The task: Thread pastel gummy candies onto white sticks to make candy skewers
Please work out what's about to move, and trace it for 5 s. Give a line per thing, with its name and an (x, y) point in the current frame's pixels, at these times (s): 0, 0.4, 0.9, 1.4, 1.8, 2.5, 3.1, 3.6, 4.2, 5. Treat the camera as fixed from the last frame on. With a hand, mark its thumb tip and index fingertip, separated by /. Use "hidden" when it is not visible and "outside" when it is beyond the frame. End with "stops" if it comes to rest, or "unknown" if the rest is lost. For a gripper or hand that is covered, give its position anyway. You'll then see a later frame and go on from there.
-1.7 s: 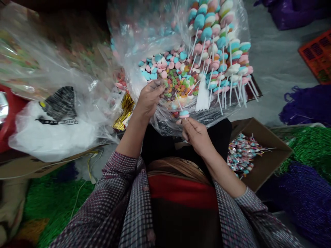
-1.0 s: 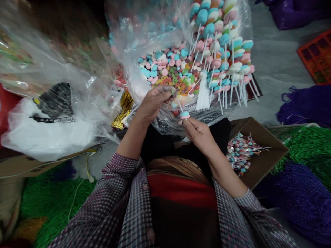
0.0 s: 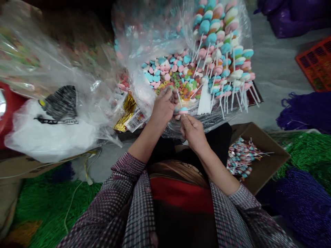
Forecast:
white stick candy skewer: (183, 110) (183, 110) (185, 111) (182, 118) (180, 120) (190, 117) (181, 121) (185, 120) (196, 123) (214, 121)
green gummy ring: (175, 95) (176, 92) (180, 98) (180, 114) (178, 117) (189, 113) (180, 118) (183, 117) (195, 121) (214, 119)
left hand: (170, 86)/(171, 87) (173, 90)/(174, 89) (179, 99)/(180, 97) (156, 82)/(169, 84) (166, 82)/(177, 84) (155, 79)/(170, 81) (156, 88)/(168, 86) (155, 88)/(169, 85) (160, 85)/(175, 87) (176, 82)/(187, 90)
right hand: (179, 113)/(175, 120) (180, 113)/(175, 121) (182, 113)/(178, 121) (181, 121)/(176, 128) (179, 123)/(174, 130) (188, 120)/(181, 126) (180, 125)/(174, 131) (184, 125)/(177, 131) (195, 129)/(187, 133) (208, 126)/(202, 128)

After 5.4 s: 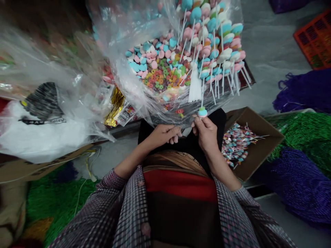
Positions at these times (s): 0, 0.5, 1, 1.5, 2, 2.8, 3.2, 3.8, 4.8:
white stick candy skewer: (202, 112) (206, 112) (220, 103) (232, 88) (193, 81) (198, 89) (199, 98) (195, 98) (196, 99)
green gummy ring: (202, 109) (206, 109) (220, 99) (234, 84) (218, 85) (198, 85) (198, 94) (194, 95) (195, 96)
left hand: (182, 128)/(181, 138) (173, 123)/(173, 118) (179, 104)/(177, 100) (175, 114)/(175, 114) (179, 122)/(179, 122) (164, 89)/(167, 95) (159, 78)/(159, 78) (158, 77)/(165, 75) (164, 89)/(167, 90)
right hand: (195, 116)/(191, 118) (198, 116)/(194, 117) (207, 108)/(201, 107) (219, 95)/(212, 95) (192, 87)/(190, 91) (192, 98)/(188, 103) (195, 105)/(189, 107) (191, 106)/(186, 107) (191, 107)/(186, 108)

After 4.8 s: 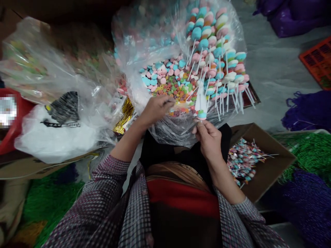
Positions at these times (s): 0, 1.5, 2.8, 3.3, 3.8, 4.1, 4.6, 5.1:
white stick candy skewer: (202, 114) (188, 114) (195, 112) (195, 112) (190, 88) (188, 90) (190, 91) (189, 101)
green gummy ring: (201, 112) (186, 110) hidden hidden hidden hidden hidden hidden
orange gummy ring: (172, 102) (177, 92) (194, 107) (194, 107) (190, 81) (186, 84) (190, 85) (188, 94)
pink and blue puffy candy: hidden hidden hidden hidden (175, 92) (176, 97) (178, 104) (170, 101)
left hand: (172, 103)/(174, 104) (176, 90)/(176, 93) (154, 72)/(154, 72) (155, 78)/(157, 78) (172, 89)/(175, 87) (175, 93)/(179, 92) (175, 100)/(181, 101) (171, 96)/(172, 105)
right hand: (197, 122)/(192, 121) (186, 119)/(183, 123) (192, 118)/(186, 120) (193, 118)/(187, 121) (183, 95)/(179, 96) (178, 100)/(178, 100) (181, 101)/(181, 103) (187, 109)/(181, 111)

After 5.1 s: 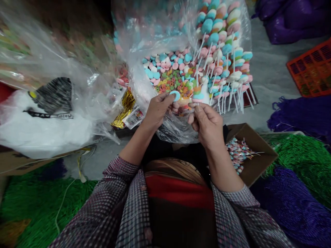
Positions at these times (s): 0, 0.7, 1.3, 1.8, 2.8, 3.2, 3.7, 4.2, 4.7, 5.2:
white stick candy skewer: (198, 96) (189, 116) (191, 117) (192, 114) (197, 107) (198, 109) (196, 110) (186, 110) (186, 109) (195, 105)
orange gummy ring: (197, 90) (187, 110) (189, 111) (190, 109) hidden hidden hidden hidden hidden hidden
pink and blue puffy candy: (175, 96) (178, 94) (181, 99) (188, 104) (196, 99) (196, 102) (195, 102) (182, 103) (183, 102) (194, 98)
left hand: (177, 90)/(177, 100) (180, 95)/(180, 94) (182, 98)/(184, 95) (187, 107)/(192, 103) (171, 85)/(171, 85) (169, 87)/(164, 88) (168, 93)/(167, 95) (170, 91)/(172, 87) (174, 86)/(176, 92) (168, 83)/(169, 88)
right hand: (196, 105)/(187, 107) (190, 123)/(184, 127) (191, 121)/(186, 128) (191, 116)/(187, 125) (196, 113)/(193, 118) (199, 115)/(194, 120) (198, 116)/(192, 120) (186, 116)/(183, 119) (188, 116)/(184, 117) (195, 111)/(190, 115)

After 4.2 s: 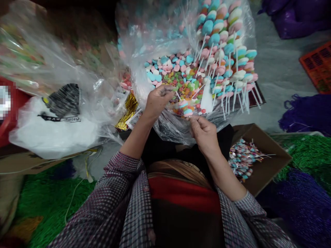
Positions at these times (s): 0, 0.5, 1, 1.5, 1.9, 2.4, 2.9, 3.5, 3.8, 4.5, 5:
white stick candy skewer: (188, 112) (188, 110) (197, 106) (195, 109) (192, 110) (189, 111) (189, 110) (193, 109) (193, 110) (182, 75) (181, 81)
pink and blue puffy candy: (184, 105) (185, 104) (195, 99) (192, 102) (189, 103) (186, 105) (188, 104) (192, 102) (191, 104) (180, 68) (180, 73)
left hand: (172, 93)/(174, 89) (176, 88)/(178, 94) (170, 85)/(171, 90) (169, 91)/(169, 93) (174, 87)/(172, 90) (175, 87)/(176, 89) (185, 100)/(190, 101) (158, 81)/(160, 82) (156, 83)/(158, 83) (173, 90)/(174, 87) (172, 88)/(174, 88)
right hand: (188, 117)/(185, 121) (190, 118)/(186, 118) (197, 113)/(192, 116) (196, 116)/(191, 120) (194, 117)/(189, 120) (191, 118)/(187, 122) (190, 115)/(186, 120) (195, 114)/(190, 120) (194, 116)/(189, 121) (175, 87)/(174, 85) (175, 93)/(176, 91)

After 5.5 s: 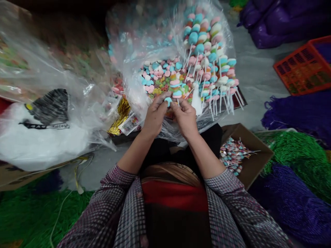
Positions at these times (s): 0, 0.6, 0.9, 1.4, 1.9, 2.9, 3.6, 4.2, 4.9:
white stick candy skewer: (176, 90) (173, 95) (177, 93) (176, 93) (187, 91) (182, 126) (180, 122) (178, 130) (185, 139)
pink and blue puffy candy: (175, 83) (171, 89) (177, 86) (174, 86) (186, 86) (179, 121) (178, 118) (177, 127) (185, 136)
blue and white puffy candy: (168, 101) (169, 105) (171, 106) (171, 104) (167, 105) (172, 109) (173, 109) (178, 116) (185, 125)
left hand: (170, 98)/(172, 94) (169, 104)/(167, 90) (169, 107)/(170, 95) (171, 107)/(172, 103) (169, 105)/(170, 104) (174, 112)/(174, 104) (169, 103)/(173, 98) (175, 107)/(181, 117) (184, 116)/(188, 121)
right hand: (170, 101)/(170, 98) (168, 106)/(167, 106) (171, 102)/(169, 106) (172, 105)/(175, 102) (185, 101)/(177, 106) (186, 135)/(183, 141) (181, 133)/(178, 134) (180, 139)/(177, 144) (184, 150)/(180, 153)

